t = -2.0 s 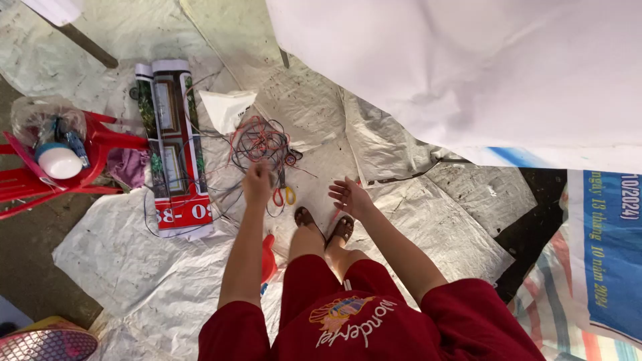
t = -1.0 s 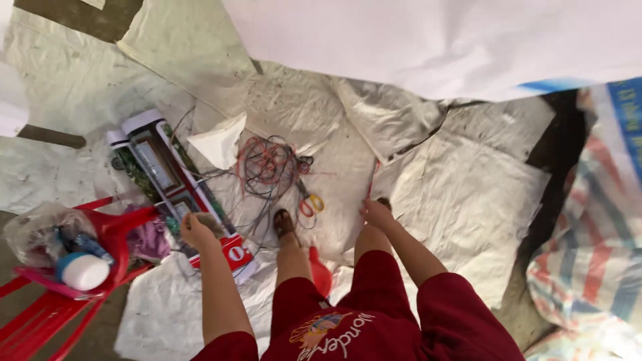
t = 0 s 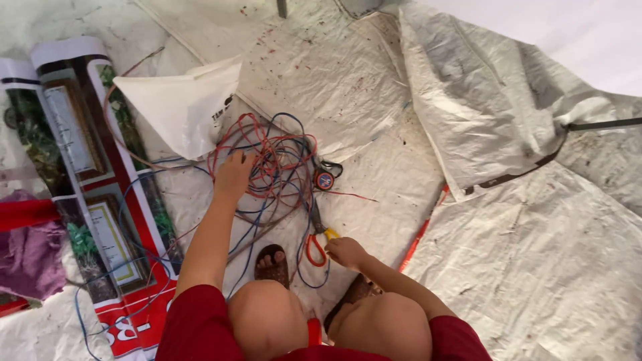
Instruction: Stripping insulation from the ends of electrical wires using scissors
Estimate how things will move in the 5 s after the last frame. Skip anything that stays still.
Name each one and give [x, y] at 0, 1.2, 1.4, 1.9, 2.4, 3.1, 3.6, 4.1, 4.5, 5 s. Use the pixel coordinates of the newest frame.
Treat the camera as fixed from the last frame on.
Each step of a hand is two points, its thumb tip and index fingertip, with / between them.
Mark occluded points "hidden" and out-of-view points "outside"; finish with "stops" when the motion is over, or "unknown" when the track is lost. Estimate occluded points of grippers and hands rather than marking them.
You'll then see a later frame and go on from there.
scissors with red and yellow handles: [319, 231] [355, 225] [371, 234] [409, 240] [450, 256] [547, 296] [532, 294] [482, 309] [484, 315] [488, 295]
tangled red electrical wire: [265, 160] [265, 160] [280, 144] [282, 181] outside outside hidden hidden hidden hidden
left hand: [247, 166]/[251, 155] [304, 153]/[300, 152] [306, 154]/[302, 149] [304, 141]/[308, 144] [287, 136]/[293, 140] [400, 246]/[401, 243] outside outside outside [452, 349]/[462, 321]
right hand: [328, 254]/[327, 249] [353, 249]/[361, 224] [355, 258]/[383, 228] [390, 262]/[431, 241] [426, 293]/[481, 271] [513, 344]/[595, 334] outside outside outside [458, 358]/[538, 357]

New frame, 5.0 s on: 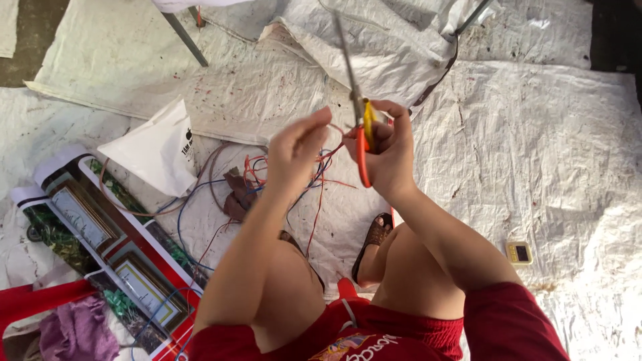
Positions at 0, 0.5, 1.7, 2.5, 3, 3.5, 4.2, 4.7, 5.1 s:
scissors with red and yellow handles: [359, 112] [400, 81] [425, 63] [384, 107] [394, 174] [369, 204] [366, 208] [368, 205] [365, 196]
tangled red electrical wire: [320, 163] [309, 173] [294, 153] [295, 167] [306, 183] [293, 167] [291, 165] [291, 163] [288, 159]
left hand: [326, 130]/[328, 117] [305, 161]/[302, 160] [235, 111]/[229, 110] [352, 131]/[357, 130] [296, 185]/[307, 189] [309, 203]/[320, 198] [314, 213]/[323, 215] [309, 210]/[321, 207] [314, 198]/[326, 192]
right hand: [345, 141]/[379, 101] [369, 106]/[410, 75] [393, 76]/[414, 71] [355, 138]/[393, 98] [396, 218]/[388, 144] [382, 257]/[363, 178] [374, 261]/[364, 179] [372, 259]/[371, 176] [370, 249]/[367, 173]

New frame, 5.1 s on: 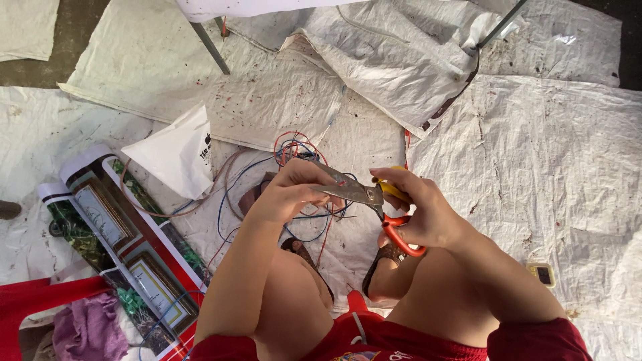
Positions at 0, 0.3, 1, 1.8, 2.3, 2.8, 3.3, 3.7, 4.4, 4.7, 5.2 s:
scissors with red and yellow handles: [372, 196] [372, 190] [378, 175] [376, 164] [373, 169] [378, 173] [377, 176] [379, 179] [384, 169] [373, 180] [367, 182]
tangled red electrical wire: [298, 156] [296, 155] [329, 168] [333, 187] [322, 170] [324, 167] [323, 167] [311, 154] [321, 168] [314, 157] [306, 148]
left hand: [322, 196]/[333, 191] [326, 184]/[339, 179] [351, 164]/[345, 152] [343, 148]/[336, 133] [339, 152]/[342, 146] [344, 162]/[346, 158] [343, 161]/[348, 157] [344, 170]/[352, 175] [350, 168]/[341, 145] [351, 148]/[341, 142] [337, 153]/[342, 146]
right hand: [375, 248]/[375, 174] [375, 240]/[373, 169] [373, 214]/[374, 160] [372, 198]/[376, 149] [366, 214]/[377, 155] [369, 222]/[381, 157] [370, 222]/[380, 158] [372, 216]/[383, 156] [379, 209]/[384, 147] [376, 207]/[362, 169] [357, 231]/[371, 169]

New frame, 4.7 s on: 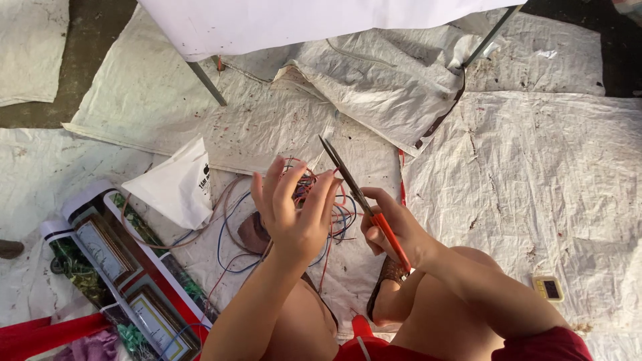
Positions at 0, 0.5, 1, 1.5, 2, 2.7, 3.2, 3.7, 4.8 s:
scissors with red and yellow handles: [365, 206] [360, 208] [366, 211] [377, 211] [377, 211] [375, 218] [387, 207] [383, 206] [371, 192]
left hand: [341, 178]/[331, 173] [327, 184]/[332, 178] [328, 202]/[329, 204] [352, 231]/[354, 240] [365, 232]/[365, 243] [337, 214]/[346, 227] [336, 205]/[347, 214] [331, 194]/[342, 199] [336, 179]/[336, 175]
right hand: [369, 233]/[355, 194] [352, 257]/[363, 194] [365, 243]/[373, 183] [382, 213]/[368, 179] [375, 205]/[369, 180] [372, 251]/[359, 194] [387, 238]/[366, 192] [396, 229]/[369, 191] [361, 233]/[371, 171]

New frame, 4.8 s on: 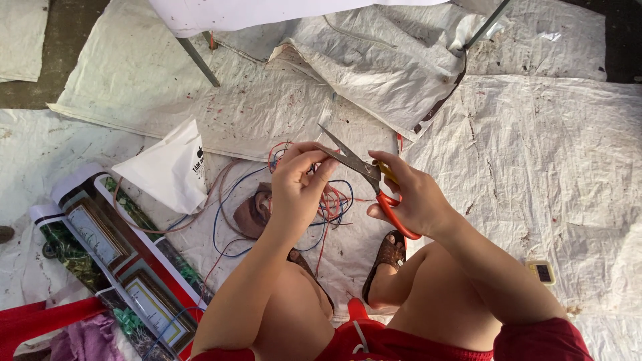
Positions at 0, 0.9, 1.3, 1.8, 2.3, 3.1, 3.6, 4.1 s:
scissors with red and yellow handles: [372, 174] [373, 188] [374, 191] [380, 214] [380, 189] [378, 190] [374, 186] [371, 192]
tangled red electrical wire: [306, 183] [296, 167] [298, 164] [305, 170] [316, 180] [301, 168] [316, 180] [303, 167]
left hand: [335, 161]/[335, 157] [344, 170]/[341, 166] [340, 178]/[343, 179] [350, 223]/[353, 227] [354, 185]/[315, 152] [326, 181]/[324, 195] [337, 176]/[321, 154] [334, 177]/[336, 168]
right hand: [361, 217]/[372, 154] [372, 227]/[364, 171] [363, 242]/[377, 170] [377, 248]/[376, 178] [380, 220]/[365, 170] [376, 221]/[382, 157] [373, 222]/[367, 169] [360, 236]/[371, 175]

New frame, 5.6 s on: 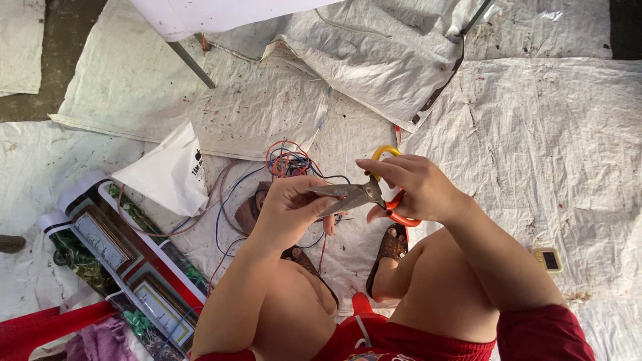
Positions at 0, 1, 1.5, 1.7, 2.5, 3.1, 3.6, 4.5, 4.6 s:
scissors with red and yellow handles: [370, 192] [362, 180] [362, 185] [366, 186] [370, 199] [368, 198] [370, 199] [377, 217] [378, 218]
left hand: [335, 202]/[338, 202] [331, 173]/[324, 166] [319, 173]/[326, 173] [328, 180]/[337, 186] [342, 220]/[344, 229] [327, 198]/[333, 199] [334, 199]/[337, 197] [333, 231]/[341, 236] [337, 239]/[341, 244]
right hand: [364, 222]/[359, 160] [354, 210]/[353, 161] [358, 204]/[364, 164] [364, 197]/[372, 161] [373, 199]/[360, 166] [366, 231]/[356, 175] [372, 243]/[361, 177] [371, 253]/[366, 183] [373, 249]/[371, 184]

